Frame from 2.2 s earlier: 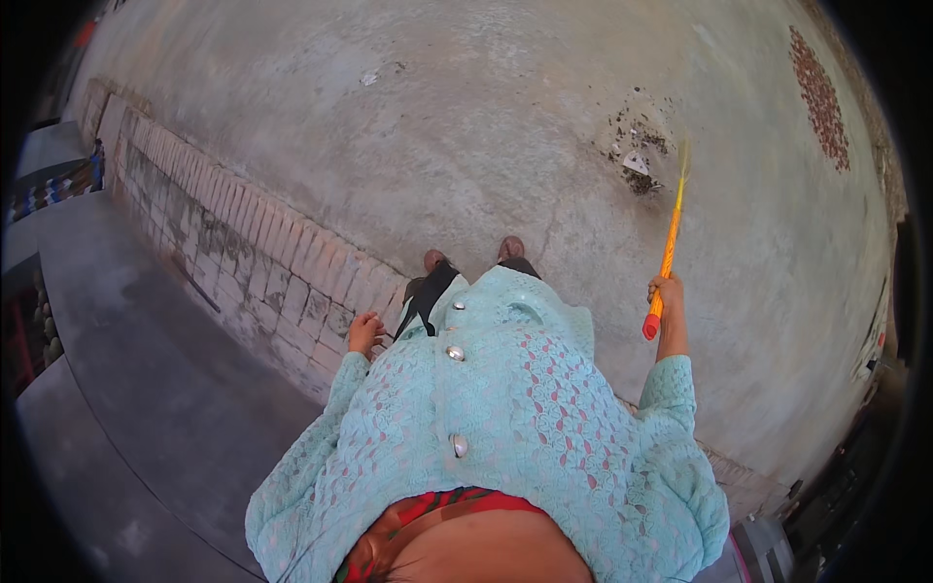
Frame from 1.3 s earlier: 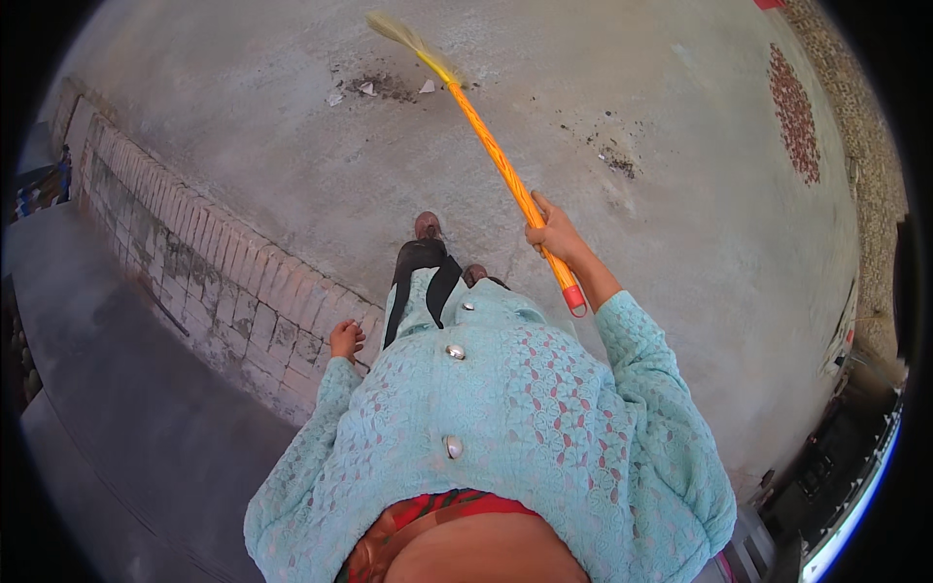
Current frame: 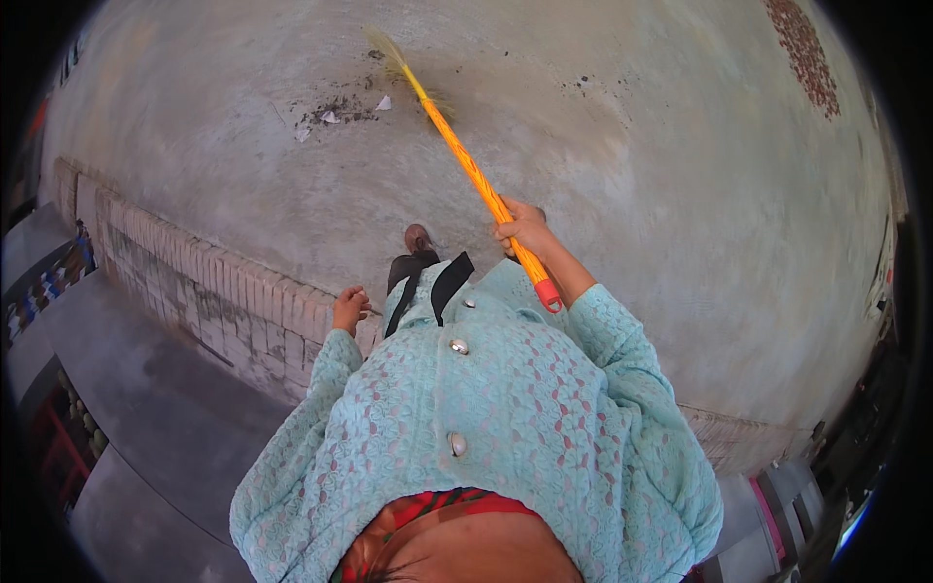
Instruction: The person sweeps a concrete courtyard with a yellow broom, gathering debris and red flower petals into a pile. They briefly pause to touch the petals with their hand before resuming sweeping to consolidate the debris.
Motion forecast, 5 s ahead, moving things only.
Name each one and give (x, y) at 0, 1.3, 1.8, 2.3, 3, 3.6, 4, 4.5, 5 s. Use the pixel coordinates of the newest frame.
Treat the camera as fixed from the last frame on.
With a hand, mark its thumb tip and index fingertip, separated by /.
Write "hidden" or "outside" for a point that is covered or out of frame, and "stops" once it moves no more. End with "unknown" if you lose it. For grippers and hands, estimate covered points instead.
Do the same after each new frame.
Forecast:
yellow broom with orange handle: (458, 149) (477, 130) (664, 181) (511, 80) (724, 115) (574, 25) (675, 33) (761, 147) (681, 48)
left hand: (362, 295)/(364, 290) (362, 293)/(362, 289) (380, 282)/(379, 278) (399, 273)/(397, 270) (455, 135)/(452, 136) (460, 153)/(456, 157) (473, 130)/(468, 134) (479, 133)/(473, 135) (495, 138)/(489, 140)
right hand: (503, 234)/(495, 208) (522, 241)/(528, 198) (645, 232)/(647, 225) (554, 153)/(547, 124) (724, 158)/(724, 152) (620, 70)/(599, 60) (712, 122)/(709, 101) (756, 166)/(758, 166) (675, 81)/(677, 81)

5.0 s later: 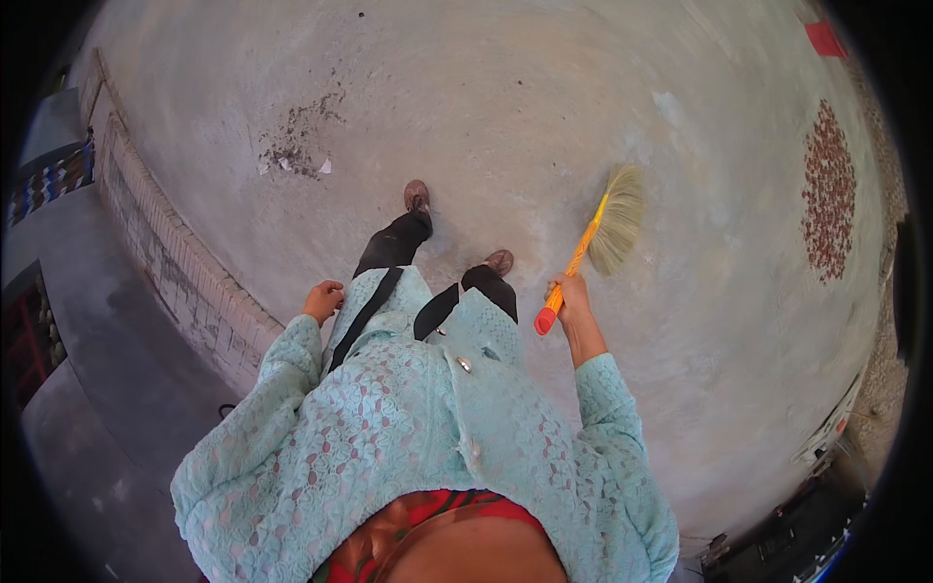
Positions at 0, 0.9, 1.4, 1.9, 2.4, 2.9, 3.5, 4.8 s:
yellow broom with orange handle: (590, 233) (510, 45) (463, 60) outside outside outside outside outside
left hand: (342, 292)/(343, 287) (313, 225)/(316, 223) (331, 248)/(333, 248) (351, 171)/(354, 173) (316, 113)/(319, 117) (327, 75)/(329, 82) (316, 3)/(320, 8) outside
right hand: (554, 275)/(558, 274) (539, 113)/(541, 95) (480, 69)/(484, 70) outside outside outside unknown

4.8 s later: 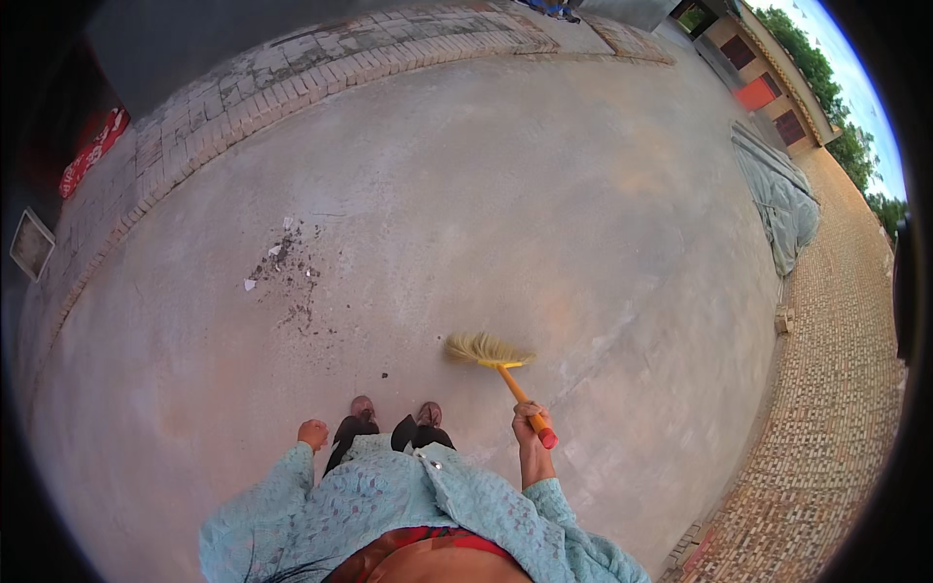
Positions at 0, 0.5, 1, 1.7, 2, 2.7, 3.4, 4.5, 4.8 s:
yellow broom with orange handle: (512, 383) (491, 382) (488, 346) (292, 414) (287, 479) (433, 340) (400, 409) (307, 468) (382, 377)
left hand: (327, 429)/(326, 429) (331, 468)/(329, 470) (350, 490)/(349, 490) (420, 541)/(420, 541) (448, 569)/(448, 567) (375, 554)/(373, 551) (340, 564)/(338, 561) outside (355, 575)/(354, 571)
right hand: (537, 403)/(536, 402) (513, 382)/(510, 381) (508, 327)/(514, 329) (325, 406)/(315, 417) (306, 470)/(305, 477) (464, 352)/(453, 342) (431, 418)/(424, 409) (329, 462)/(326, 456) (410, 379)/(405, 379)

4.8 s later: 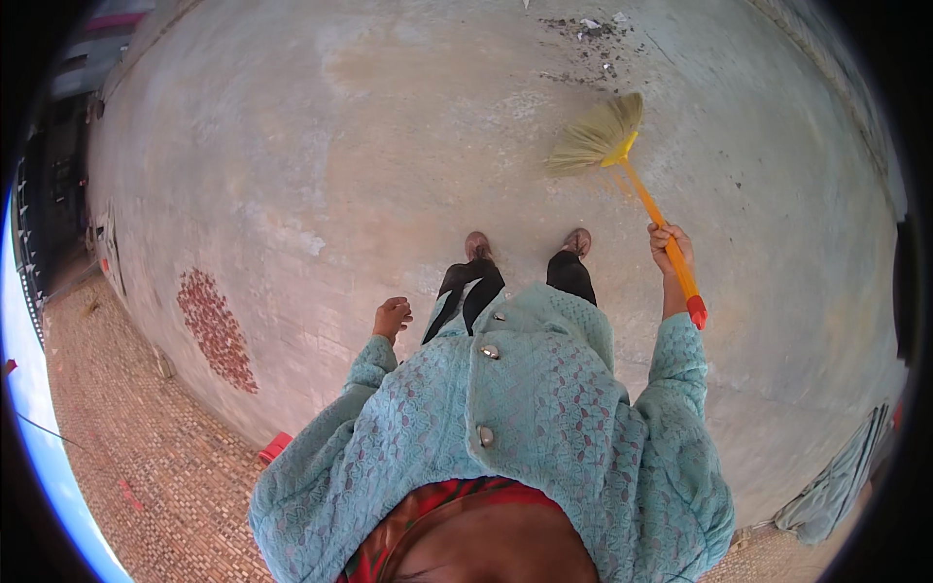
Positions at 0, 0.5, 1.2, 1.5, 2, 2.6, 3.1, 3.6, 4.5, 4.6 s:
yellow broom with orange handle: (646, 197) (703, 189) (529, 122) (666, 151) (757, 191) (641, 134) (812, 208) (569, 38) (832, 199) (839, 206)
left hand: (406, 304)/(407, 300) (401, 273)/(401, 270) (429, 246)/(431, 242) (401, 274)/(402, 269) (406, 241)/(409, 236) (388, 252)/(390, 246) (413, 241)/(415, 236) (403, 307)/(406, 302) (387, 280)/(389, 272) (389, 279)/(391, 272)
right hand: (664, 227)/(659, 221) (699, 220)/(700, 206) (567, 149)/(557, 142) (687, 185)/(678, 183) (751, 267)/(751, 231) (664, 182)/(654, 178) (803, 222)/(800, 222) (600, 121)/(594, 122) (825, 210)/(826, 210) (825, 218)/(826, 218)

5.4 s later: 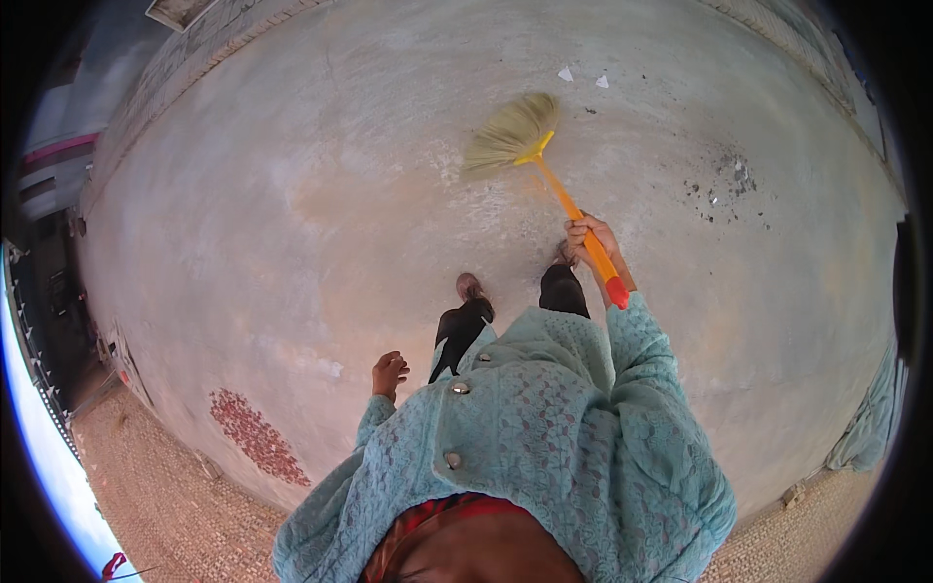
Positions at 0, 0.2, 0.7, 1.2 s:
yellow broom with orange handle: (558, 189) (654, 187) (681, 204) (664, 172)
left hand: (400, 358)/(401, 353) (406, 356)/(408, 353) (423, 325)/(423, 320) (412, 352)/(412, 349)
right hand: (580, 220)/(578, 214) (660, 219)/(661, 215) (690, 267)/(690, 236) (680, 202)/(677, 191)

